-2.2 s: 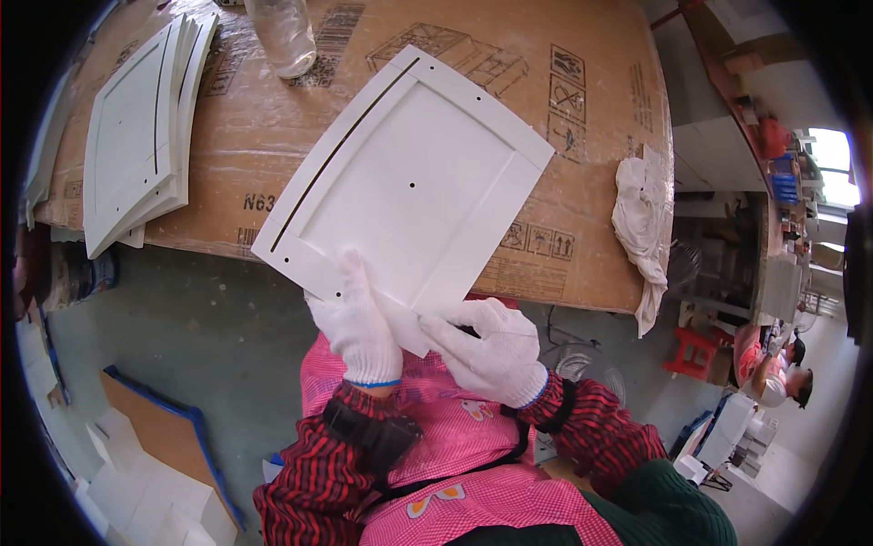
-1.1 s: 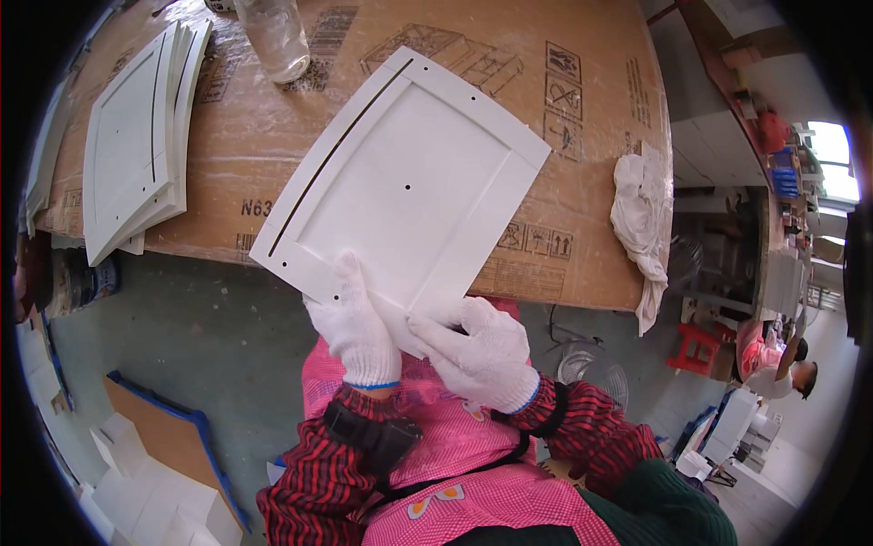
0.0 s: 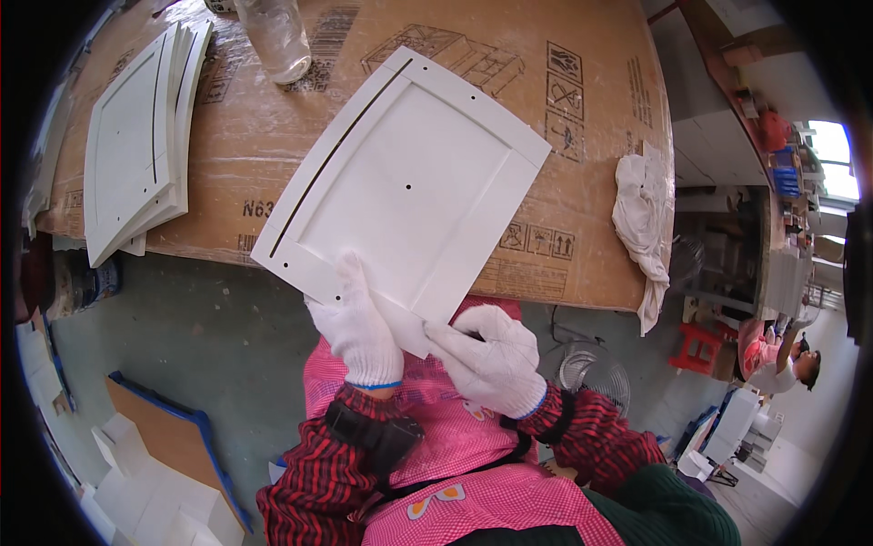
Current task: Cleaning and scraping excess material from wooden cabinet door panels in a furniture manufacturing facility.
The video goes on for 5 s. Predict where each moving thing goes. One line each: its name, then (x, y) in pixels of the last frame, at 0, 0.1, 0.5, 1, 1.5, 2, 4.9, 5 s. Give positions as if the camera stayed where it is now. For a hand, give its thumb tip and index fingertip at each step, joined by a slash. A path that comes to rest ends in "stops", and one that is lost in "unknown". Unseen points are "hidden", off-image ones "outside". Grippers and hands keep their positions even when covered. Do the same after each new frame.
white cabinet door panel: (406, 192) (406, 191) (407, 192) (405, 191) (405, 194) (406, 192) (365, 228) (364, 227)
left hand: (345, 250)/(323, 256) (346, 250)/(328, 256) (344, 254)/(323, 257) (345, 252)/(327, 259) (346, 253)/(327, 256) (344, 254)/(324, 256) (277, 178)/(248, 138) (277, 177)/(248, 137)
right hand: (444, 352)/(429, 328) (442, 349)/(428, 324) (447, 348)/(433, 327) (446, 324)/(436, 303) (446, 355)/(422, 332) (427, 365)/(403, 345) (473, 320)/(452, 302) (482, 297)/(465, 279)

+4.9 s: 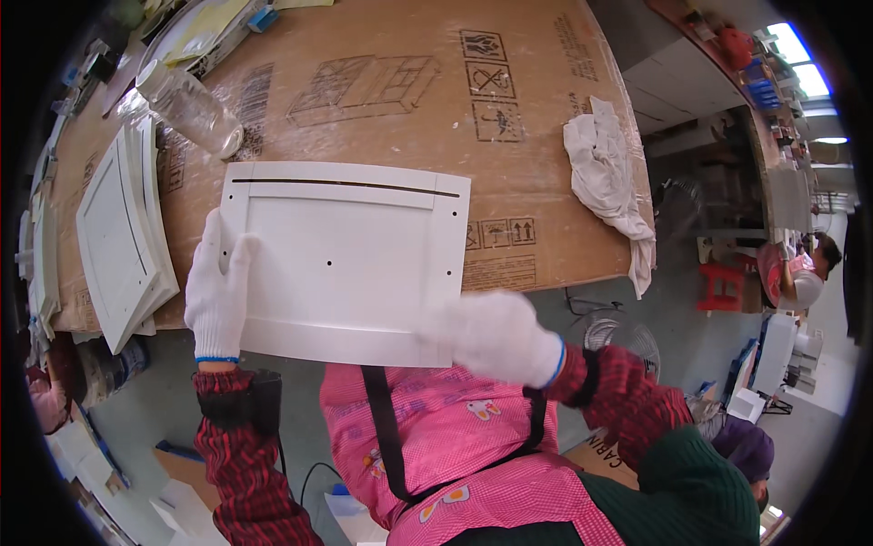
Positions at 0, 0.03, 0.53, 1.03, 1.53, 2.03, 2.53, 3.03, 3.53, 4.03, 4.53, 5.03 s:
left hand: (247, 242)/(215, 213) (247, 241)/(214, 212) (245, 238)/(217, 206) (246, 235)/(220, 200) (248, 231)/(222, 197) (248, 234)/(220, 202) (247, 222)/(220, 191) stops
right hand: (452, 327)/(426, 315) (454, 303)/(432, 291) (454, 271)/(438, 264) (457, 288)/(435, 272) (458, 276)/(438, 255) (457, 245)/(446, 220) (458, 298)/(440, 281) (430, 381)/(413, 365) (437, 377)/(417, 356) (440, 366)/(417, 347) (434, 376)/(424, 362) (436, 370)/(426, 351)

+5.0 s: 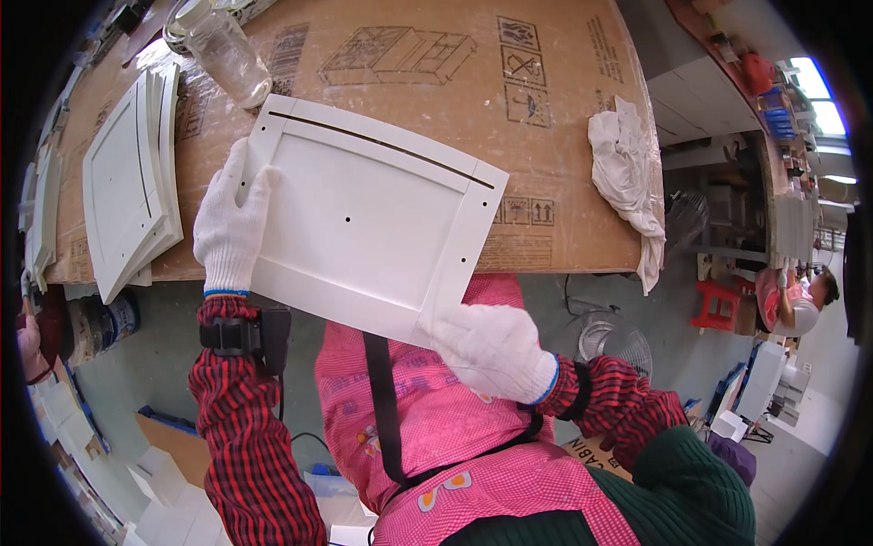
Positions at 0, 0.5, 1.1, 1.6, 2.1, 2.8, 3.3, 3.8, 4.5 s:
white cabinet door panel: (356, 220) (355, 220) (344, 234) (343, 236) (347, 231) (350, 225) (351, 226) (367, 256) (387, 223)
left hand: (266, 173)/(236, 144) (267, 173)/(239, 141) (259, 182)/(234, 146) (260, 184)/(237, 148) (266, 178)/(243, 142) (269, 170)/(243, 138) (264, 176)/(240, 143) (288, 183)/(277, 136) (407, 122)/(416, 92)
right hand: (442, 345)/(434, 325) (451, 330)/(436, 313) (507, 211)/(503, 208) (494, 189)/(490, 174) (491, 202)/(486, 181) (447, 333)/(435, 318) (447, 327)/(442, 322) (508, 234)/(508, 222) (492, 348)/(482, 334)

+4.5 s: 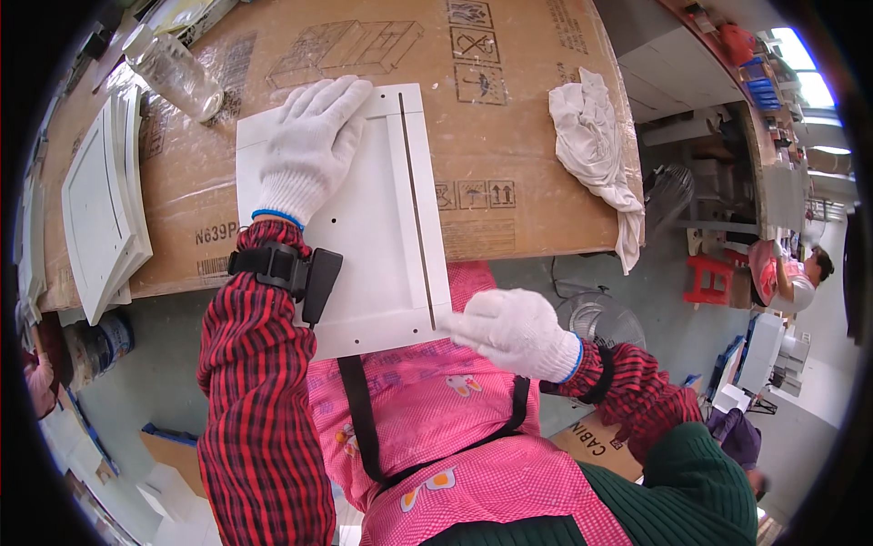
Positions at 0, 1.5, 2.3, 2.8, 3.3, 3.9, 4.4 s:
white cabinet door panel: (344, 221) (342, 222) (341, 240) stops
small scraper blade: hidden (448, 324) hidden hidden (435, 221) (436, 218) (438, 195)
left hand: (355, 118)/(361, 87) (358, 115)/(361, 88) (362, 133)/(372, 108) stops
right hand: (460, 339)/(449, 326) (466, 338)/(451, 323) (442, 321)/(431, 307) (441, 307)/(430, 305) (461, 250)/(437, 237) (461, 246)/(439, 229) (460, 276)/(440, 263)

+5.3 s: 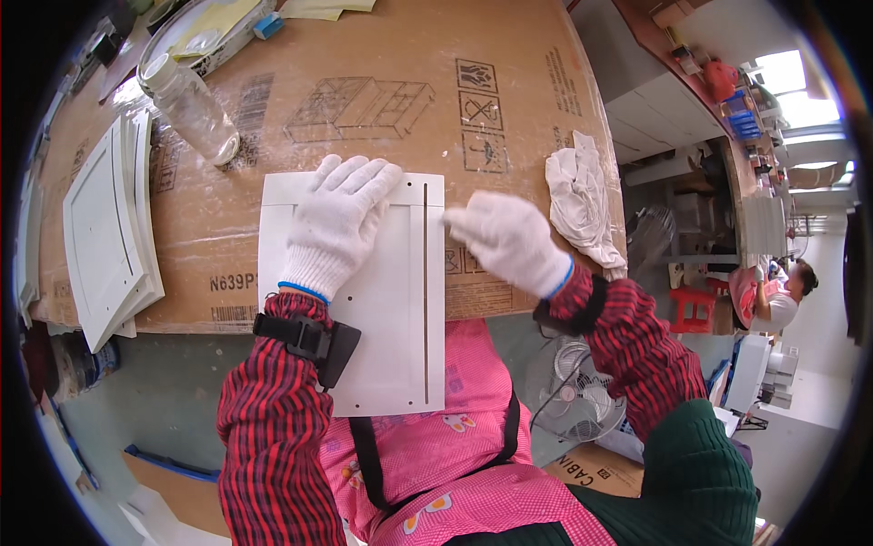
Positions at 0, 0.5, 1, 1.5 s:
right hand: (456, 242)/(443, 228) (453, 233)/(445, 222) (451, 226)/(446, 212) (453, 223)/(447, 208)

